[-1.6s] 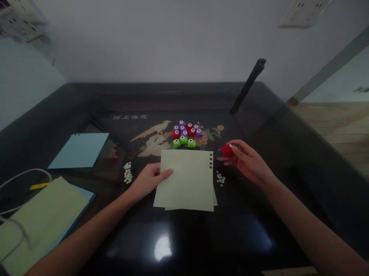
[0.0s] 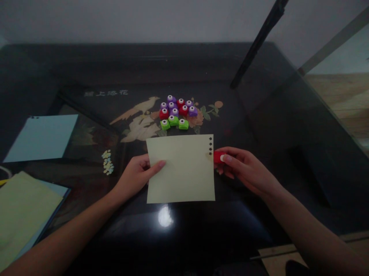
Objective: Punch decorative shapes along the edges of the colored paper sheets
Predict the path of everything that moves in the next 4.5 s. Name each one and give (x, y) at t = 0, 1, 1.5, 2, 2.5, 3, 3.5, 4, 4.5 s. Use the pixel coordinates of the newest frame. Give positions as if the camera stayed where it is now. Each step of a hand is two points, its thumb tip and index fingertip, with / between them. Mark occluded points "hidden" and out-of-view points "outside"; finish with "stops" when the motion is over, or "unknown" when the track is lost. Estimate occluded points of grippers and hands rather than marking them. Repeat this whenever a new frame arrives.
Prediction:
red craft punch: (219, 157) (214, 161) (214, 161) (214, 161) (214, 161) (214, 160) (216, 160) (229, 155) (228, 159)
light green paper sheet: (180, 168) (182, 169) (183, 170) (183, 170) (182, 170) (182, 171) (183, 170) (193, 165) (195, 168)
left hand: (166, 163)/(168, 164) (168, 165)/(169, 165) (168, 166)/(170, 166) (168, 166)/(170, 166) (167, 166)/(170, 166) (168, 166)/(170, 166) (169, 165)/(170, 166) (177, 160)/(178, 161) (181, 163)/(181, 165)
right hand: (218, 157)/(212, 157) (211, 165)/(208, 160) (210, 165)/(208, 160) (210, 164)/(208, 160) (210, 164)/(208, 160) (209, 163)/(208, 160) (211, 163)/(210, 158) (223, 158)/(221, 154) (224, 160)/(221, 157)

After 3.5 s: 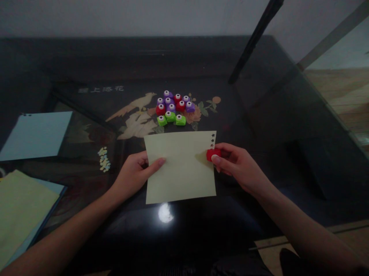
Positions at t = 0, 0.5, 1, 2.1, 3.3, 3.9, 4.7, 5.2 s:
red craft punch: (213, 155) (226, 150) (225, 154) (220, 156) stops
light green paper sheet: (180, 166) (190, 160) (192, 163) (190, 166) (191, 165) (191, 166) stops
left hand: (166, 161)/(167, 162) (174, 156)/(175, 157) (177, 158)/(178, 161) (175, 162)/(176, 165) (178, 165)/(175, 170) (177, 164)/(174, 169) (176, 165)/(176, 169) (176, 165)/(178, 167)
right hand: (208, 158)/(207, 153) (220, 153)/(218, 149) (221, 155)/(218, 152) (216, 158)/(216, 156) (216, 158)/(215, 156) (216, 160)/(215, 157) stops

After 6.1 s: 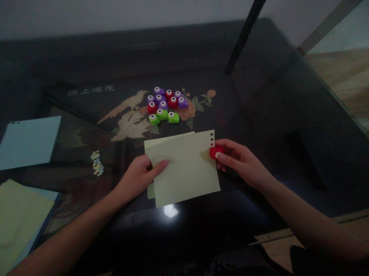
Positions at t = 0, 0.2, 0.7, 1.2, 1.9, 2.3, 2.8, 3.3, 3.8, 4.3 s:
red craft punch: (216, 153) (216, 154) (218, 152) (225, 143) (226, 141) (228, 137) (218, 94) (212, 94) (214, 97) (214, 97)
light green paper sheet: (184, 166) (184, 166) (185, 166) (184, 164) (182, 164) (178, 165) (174, 162) (173, 159) (180, 176) (180, 177)
left hand: (168, 163)/(168, 168) (169, 163)/(167, 169) (169, 164)/(170, 168) (168, 163)/(170, 164) (167, 160)/(170, 159) (164, 157)/(169, 157) (160, 155)/(166, 154) (156, 153)/(162, 153) (165, 167)/(169, 164) (165, 168)/(170, 164)
right hand: (214, 155)/(209, 149) (213, 158)/(209, 149) (213, 158)/(210, 150) (223, 146)/(217, 138) (228, 142)/(221, 135) (223, 146)/(221, 134) (217, 98)/(216, 92) (214, 98)/(213, 89) (217, 157)/(218, 156) (214, 165)/(217, 163)

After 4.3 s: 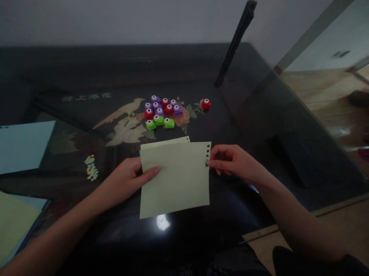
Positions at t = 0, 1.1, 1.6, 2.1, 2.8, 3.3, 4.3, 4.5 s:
light green paper sheet: (175, 177) (175, 173) (172, 170) (170, 168) (174, 168) (175, 167) (173, 165) (173, 164)
left hand: (161, 169)/(166, 166) (160, 163)/(160, 161) (158, 161)/(158, 158) (158, 161)/(158, 158) (157, 157)/(153, 141) (191, 178)/(190, 176) (188, 180)/(188, 181) (188, 179)/(188, 181)
right hand: (206, 165)/(209, 164) (207, 170)/(207, 172) (204, 172)/(207, 171) (202, 170)/(204, 169) (203, 168)/(206, 169) (195, 177)/(199, 178) (193, 177)/(198, 181) (194, 177)/(197, 181)

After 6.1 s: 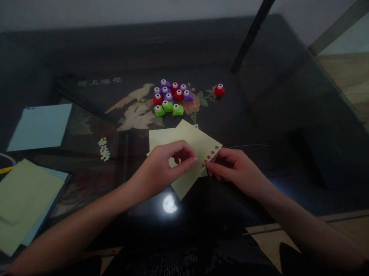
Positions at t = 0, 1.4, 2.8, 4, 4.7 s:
light green paper sheet: (184, 155) (185, 183) (190, 172) (254, 140) (250, 142)
left hand: (194, 159)/(194, 163) (209, 133)/(208, 136) (165, 155)/(165, 151) (239, 175)/(245, 156) (246, 195)/(248, 169)
right hand: (204, 165)/(208, 169) (217, 181)/(213, 185) (213, 160)/(212, 156) (271, 129)/(269, 129) (264, 132)/(261, 120)

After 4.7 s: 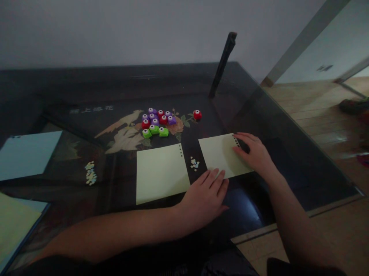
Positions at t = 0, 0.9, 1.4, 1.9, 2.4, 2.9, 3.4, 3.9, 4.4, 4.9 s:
light green paper sheet: (162, 172) (162, 172) (162, 172) (162, 172) (161, 172) (160, 173) (156, 165) (159, 159) (159, 162) (161, 165)
left hand: (227, 205)/(226, 180) (224, 205)/(230, 181) (144, 156)/(146, 143) (149, 170)/(148, 148) (147, 165)/(146, 154) (145, 160)/(145, 152) (138, 153)/(139, 148) (148, 155)/(152, 159) (148, 158)/(153, 162) (150, 162)/(150, 169)
right hand: (235, 146)/(232, 137) (236, 144)/(234, 138) (186, 146)/(184, 138) (180, 157)/(177, 141) (183, 151)/(180, 148) (181, 146)/(179, 146) (178, 157)/(186, 159) (178, 151)/(189, 157) (179, 156)/(190, 161) (180, 158)/(190, 164)

